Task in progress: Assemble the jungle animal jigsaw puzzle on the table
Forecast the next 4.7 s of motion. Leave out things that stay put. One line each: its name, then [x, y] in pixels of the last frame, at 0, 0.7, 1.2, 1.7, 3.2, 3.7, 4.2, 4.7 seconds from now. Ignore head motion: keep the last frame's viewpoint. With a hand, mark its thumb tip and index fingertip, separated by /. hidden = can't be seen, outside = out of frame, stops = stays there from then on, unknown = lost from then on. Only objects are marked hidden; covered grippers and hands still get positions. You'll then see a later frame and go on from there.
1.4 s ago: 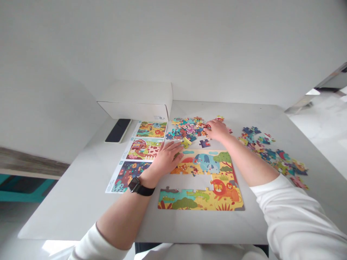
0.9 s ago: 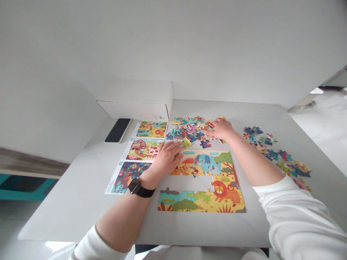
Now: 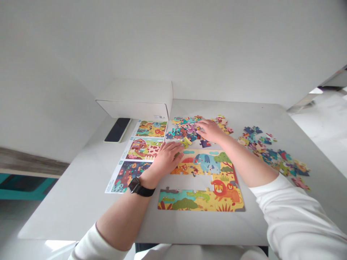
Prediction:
left hand: [181, 154]/[186, 149] [181, 153]/[184, 148] [180, 152]/[184, 148] [180, 152]/[184, 147] [179, 152]/[182, 148] [179, 152]/[182, 148] [177, 150]/[178, 143] [176, 149]/[176, 143]
right hand: [197, 131]/[194, 125] [189, 132]/[188, 126] [191, 129]/[186, 124] [198, 128]/[189, 123] [194, 140]/[191, 132] [189, 138]/[187, 133] [183, 141]/[178, 139] [191, 129]/[190, 126]

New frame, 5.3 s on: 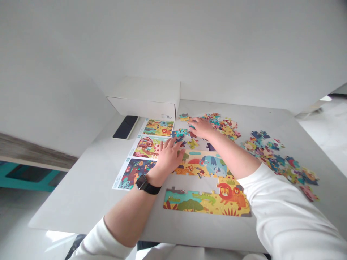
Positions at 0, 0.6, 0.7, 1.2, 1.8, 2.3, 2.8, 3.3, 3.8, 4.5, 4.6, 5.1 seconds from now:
left hand: [183, 149]/[184, 143] [183, 149]/[184, 143] [182, 149]/[184, 143] [182, 150]/[184, 143] [183, 150]/[184, 144] [182, 150]/[183, 143] [182, 149]/[183, 144] [183, 150]/[185, 144] [189, 154]/[193, 152] stops
right hand: [189, 128]/[187, 123] [195, 128]/[189, 124] [200, 126]/[191, 122] [196, 133]/[193, 129] [214, 131]/[215, 124] [225, 133]/[221, 128] [219, 136]/[218, 130] [221, 137]/[217, 130] [215, 140]/[214, 130] [224, 137]/[222, 133] stops

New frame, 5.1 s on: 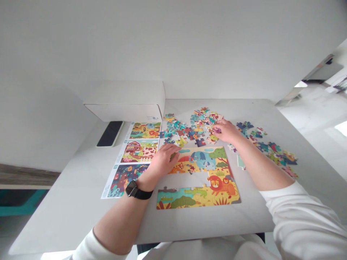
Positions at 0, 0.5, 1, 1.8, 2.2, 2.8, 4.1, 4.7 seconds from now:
right hand: [213, 133]/[212, 128] [216, 131]/[212, 125] [217, 134]/[215, 129] [212, 138]/[205, 134] [207, 128]/[206, 121] [221, 125]/[216, 119] [225, 126]/[224, 113] [224, 130]/[217, 117]

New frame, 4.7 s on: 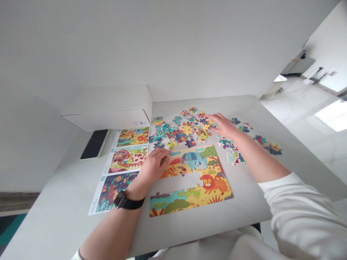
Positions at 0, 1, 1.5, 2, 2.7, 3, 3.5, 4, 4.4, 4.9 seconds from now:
yellow jigsaw piece: [211, 125] [183, 157] [185, 165] [196, 163] [187, 170] [185, 169] [175, 172] [182, 178] [186, 187] [187, 188]
left hand: [168, 156]/[172, 154] [180, 163]/[176, 158] [184, 167]/[179, 166] [172, 161]/[173, 157] [185, 173]/[184, 171] [185, 171]/[182, 169] [175, 175]/[174, 171] [180, 176]/[178, 177] [183, 187]/[185, 175] [182, 186]/[183, 177]
right hand: [212, 129]/[204, 117] [194, 163]/[184, 150] [191, 167]/[189, 163] [197, 166]/[198, 162] [191, 172]/[192, 166] [190, 171]/[189, 165] [195, 161]/[195, 159] [194, 164]/[193, 163] [195, 173]/[189, 170] [195, 186]/[190, 188]

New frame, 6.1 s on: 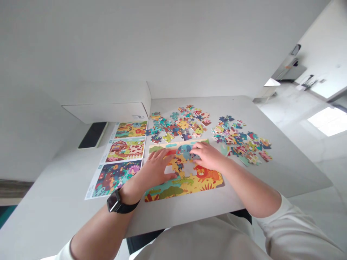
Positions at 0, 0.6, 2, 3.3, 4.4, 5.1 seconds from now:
left hand: [175, 175]/[177, 155] [176, 185]/[180, 159] [170, 162]/[169, 153] [161, 152]/[162, 151] [162, 152]/[164, 151] [156, 151]/[162, 150]
right hand: [195, 160]/[189, 156] [202, 163]/[193, 152] [202, 159]/[196, 150] [197, 155]/[194, 149] [227, 133]/[225, 131] [234, 132]/[233, 129]

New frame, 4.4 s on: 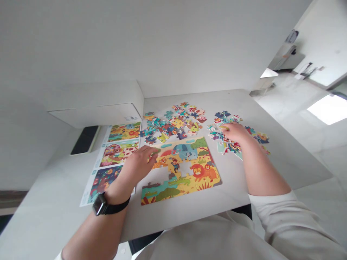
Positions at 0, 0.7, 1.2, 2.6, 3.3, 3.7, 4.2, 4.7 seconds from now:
right hand: [223, 130]/[221, 128] [230, 128]/[230, 124] [243, 127]/[239, 123] [255, 155]/[251, 150] [230, 146]/[228, 138] [229, 148]/[221, 139] [244, 142]/[239, 136] [227, 137]/[214, 127]

